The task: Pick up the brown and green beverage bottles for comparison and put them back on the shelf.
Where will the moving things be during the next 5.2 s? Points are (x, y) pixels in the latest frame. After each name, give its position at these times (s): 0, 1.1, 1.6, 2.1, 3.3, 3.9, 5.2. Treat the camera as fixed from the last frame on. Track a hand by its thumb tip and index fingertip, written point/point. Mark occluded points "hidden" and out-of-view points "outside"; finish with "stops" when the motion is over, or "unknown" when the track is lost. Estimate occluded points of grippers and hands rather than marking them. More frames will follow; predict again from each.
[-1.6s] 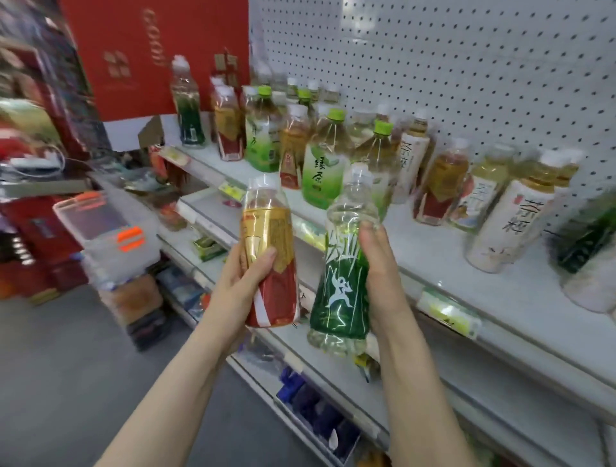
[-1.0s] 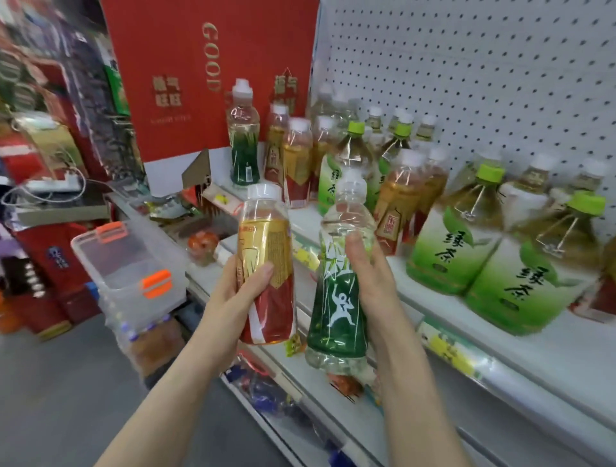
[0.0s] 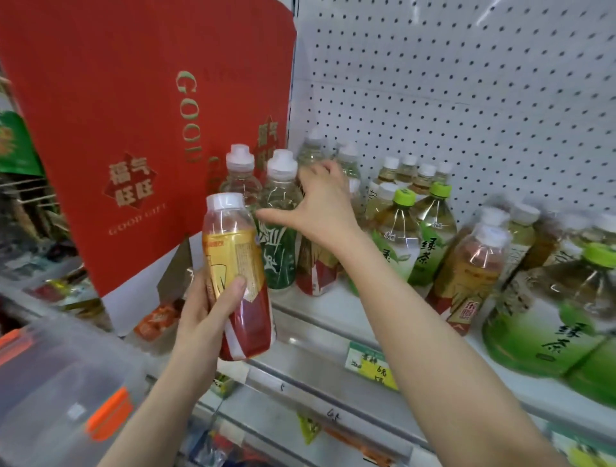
gold and red energy drink bottle: (237, 279) (303, 293) (493, 354) outside outside outside hidden
gold and red energy drink bottle: (318, 248) (385, 286) (559, 387) outside outside stops
large green tea bottle: (597, 371) (597, 371) (597, 371) (597, 371) outside outside outside
large green tea bottle: (549, 313) (549, 313) (549, 313) (549, 313) (549, 313) (549, 313) outside
left hand: (244, 288)/(231, 255) (313, 310)/(299, 263) (509, 377)/(469, 314) outside/(597, 341) outside/(612, 337) outside outside
right hand: (254, 206)/(289, 170) (395, 265)/(454, 218) outside outside outside outside outside

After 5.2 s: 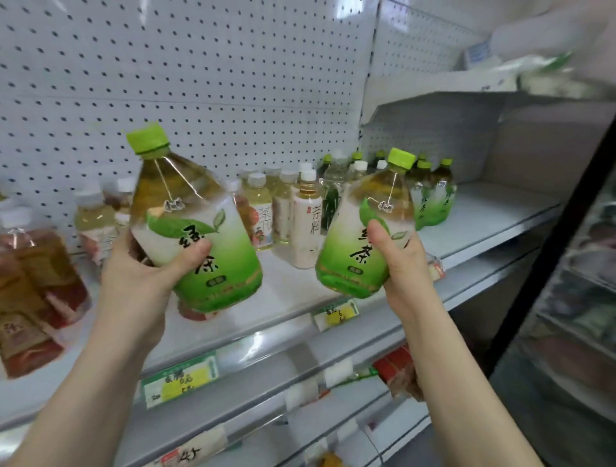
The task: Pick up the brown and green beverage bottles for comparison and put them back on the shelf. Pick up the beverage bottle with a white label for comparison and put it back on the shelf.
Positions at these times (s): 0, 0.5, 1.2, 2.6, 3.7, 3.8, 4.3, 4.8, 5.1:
large green tea bottle: (366, 229) (490, 223) (480, 200) (487, 198) hidden hidden hidden hidden hidden
large green tea bottle: (193, 226) (368, 231) (400, 214) (426, 216) (426, 216) (426, 216) hidden hidden hidden
white-label tea bottle: (353, 201) (353, 201) (353, 201) (353, 201) (364, 231) (355, 244) (193, 361) outside outside
white-label tea bottle: (377, 203) (377, 203) (377, 203) (377, 203) (393, 208) (385, 218) (298, 261) (169, 273) (35, 290)
left hand: (211, 246)/(179, 219) (411, 242)/(370, 225) (435, 217)/(405, 204) (418, 207)/(405, 194) (387, 221)/(347, 218) (382, 234)/(336, 230) (227, 354)/(157, 338) (10, 370)/outside outside
right hand: (365, 227)/(374, 210) (482, 228)/(475, 216) (469, 206)/(475, 194) (468, 158)/(467, 144) (389, 188)/(372, 188) (380, 195)/(360, 193) (290, 217)/(271, 214) (145, 226)/(149, 213) outside/(14, 216)

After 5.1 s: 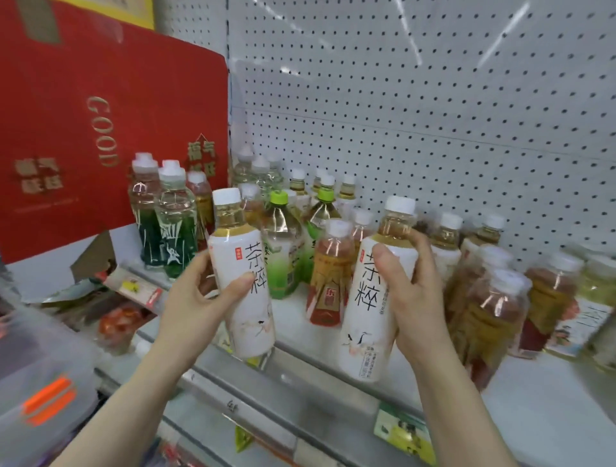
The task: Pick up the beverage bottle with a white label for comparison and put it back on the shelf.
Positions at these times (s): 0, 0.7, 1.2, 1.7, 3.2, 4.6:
white-label tea bottle: (242, 276) (226, 233) (222, 226) stops
white-label tea bottle: (378, 291) (255, 253) (246, 249) (249, 248) (253, 232) (253, 232)
large green tea bottle: (280, 246) (280, 246) (280, 246) (286, 228) (257, 271) (235, 283)
large green tea bottle: (320, 229) (320, 229) (320, 229) (320, 229) (320, 229) (311, 247)
gold and red energy drink bottle: (330, 273) (330, 273) (330, 273) (330, 273) (382, 277) (394, 275)
left hand: (251, 280)/(237, 250) (234, 245)/(221, 212) (250, 272)/(234, 227) (253, 273)/(234, 228) (241, 295)/(247, 247) (214, 301)/(225, 266)
right hand: (373, 248)/(387, 227) (243, 233)/(272, 213) (259, 203)/(273, 200) (280, 184)/(288, 189) (366, 248)/(413, 238) (287, 234)/(333, 205)

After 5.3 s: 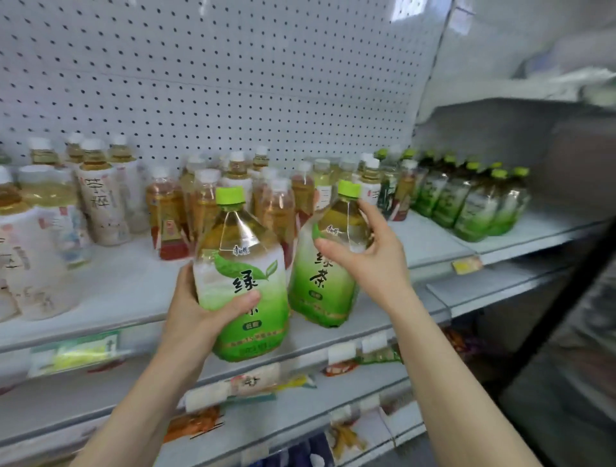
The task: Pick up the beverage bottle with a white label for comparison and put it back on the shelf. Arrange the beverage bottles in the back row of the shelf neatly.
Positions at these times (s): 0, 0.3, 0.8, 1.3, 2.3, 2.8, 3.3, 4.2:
large green tea bottle: (241, 277) (385, 260) (449, 220) (421, 210) stops
large green tea bottle: (330, 257) (479, 268) (521, 229) (466, 200) (458, 199) (429, 187) stops
gold and red energy drink bottle: (402, 191) (402, 191) (402, 191) (402, 191) (411, 188) (444, 107) (422, 187) (402, 221)
clear sports drink bottle with dark green label: (387, 188) (387, 188) (387, 188) (387, 188) (387, 188) (387, 188) (386, 179) (438, 198)
left hand: (258, 306)/(223, 259) (408, 282)/(361, 248) (469, 230)/(430, 212) (440, 217)/(403, 203) (432, 170)/(425, 157) (470, 54)/(456, 36) (453, 132)/(434, 114) (427, 184)/(416, 167)
right hand: (319, 242)/(356, 195) (462, 252)/(490, 212) (506, 223)/(532, 191) (448, 197)/(466, 170) (444, 197)/(458, 172) (422, 184)/(431, 161) (399, 171)/(399, 155) (446, 184)/(454, 175)

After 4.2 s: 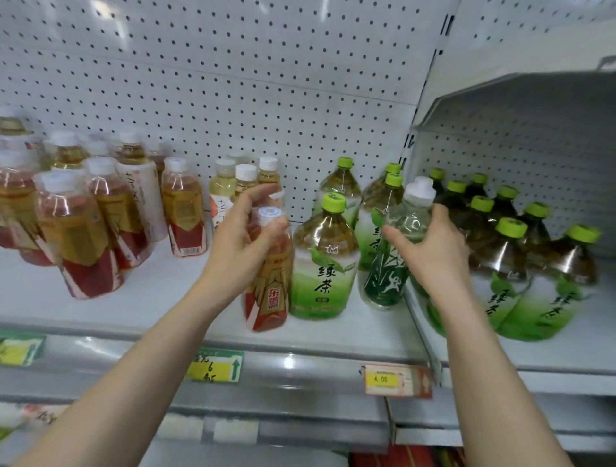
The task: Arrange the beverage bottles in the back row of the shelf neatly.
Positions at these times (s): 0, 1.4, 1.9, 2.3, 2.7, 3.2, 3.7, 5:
gold and red energy drink bottle: (269, 272) (269, 271) (240, 267) (40, 335) outside outside outside hidden
clear sports drink bottle with dark green label: (397, 246) (402, 243) (366, 248) (194, 283) outside outside outside outside
left hand: (285, 221)/(281, 188) (284, 274)/(263, 233) (256, 264)/(230, 234) (13, 328)/(23, 299) outside outside outside outside
right hand: (382, 227)/(419, 213) (389, 228)/(433, 208) (343, 239)/(383, 202) (166, 258)/(211, 216) outside outside outside outside

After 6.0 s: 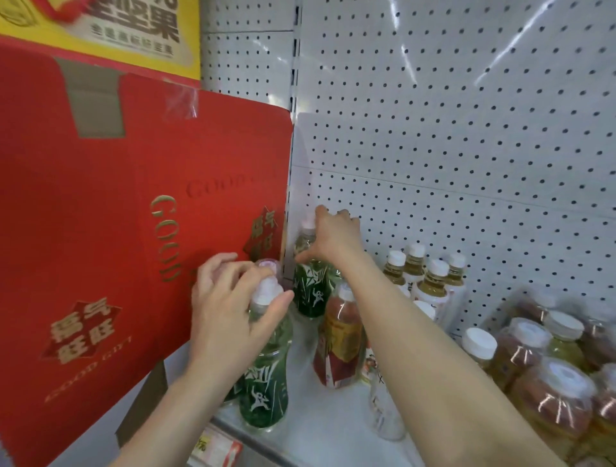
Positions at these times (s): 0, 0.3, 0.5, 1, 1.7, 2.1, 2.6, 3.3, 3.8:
clear sports drink bottle with dark green label: (266, 356) (266, 356) (266, 356) (266, 356) (257, 375) (294, 324) (301, 305) stops
clear sports drink bottle with dark green label: (312, 270) (311, 274) (314, 265) hidden hidden hidden (311, 243) (294, 250) (294, 250)
gold and red energy drink bottle: (268, 270) (268, 270) (268, 268) (319, 275) (356, 386) stops
clear sports drink bottle with dark green label: hidden hidden hidden hidden (223, 340) (254, 314) (259, 306) (259, 304) (273, 291)
clear sports drink bottle with dark green label: (348, 269) (348, 269) (348, 269) (348, 269) (348, 269) (348, 269) (348, 269) (348, 269) (334, 266)
left hand: (284, 291)/(270, 279) (285, 293)/(269, 280) (284, 294)/(268, 281) (288, 301)/(268, 284) (226, 284)/(207, 249) (260, 265)/(255, 242) (268, 264)/(262, 239) (272, 274)/(264, 244) (283, 264)/(279, 238)
right hand: (292, 259)/(316, 221) (304, 240)/(319, 224) (260, 268)/(269, 266) (318, 224)/(331, 211) (253, 307)/(271, 263) (277, 282)/(294, 249) (305, 244)/(324, 223) (312, 245)/(322, 231) (321, 241)/(318, 222)

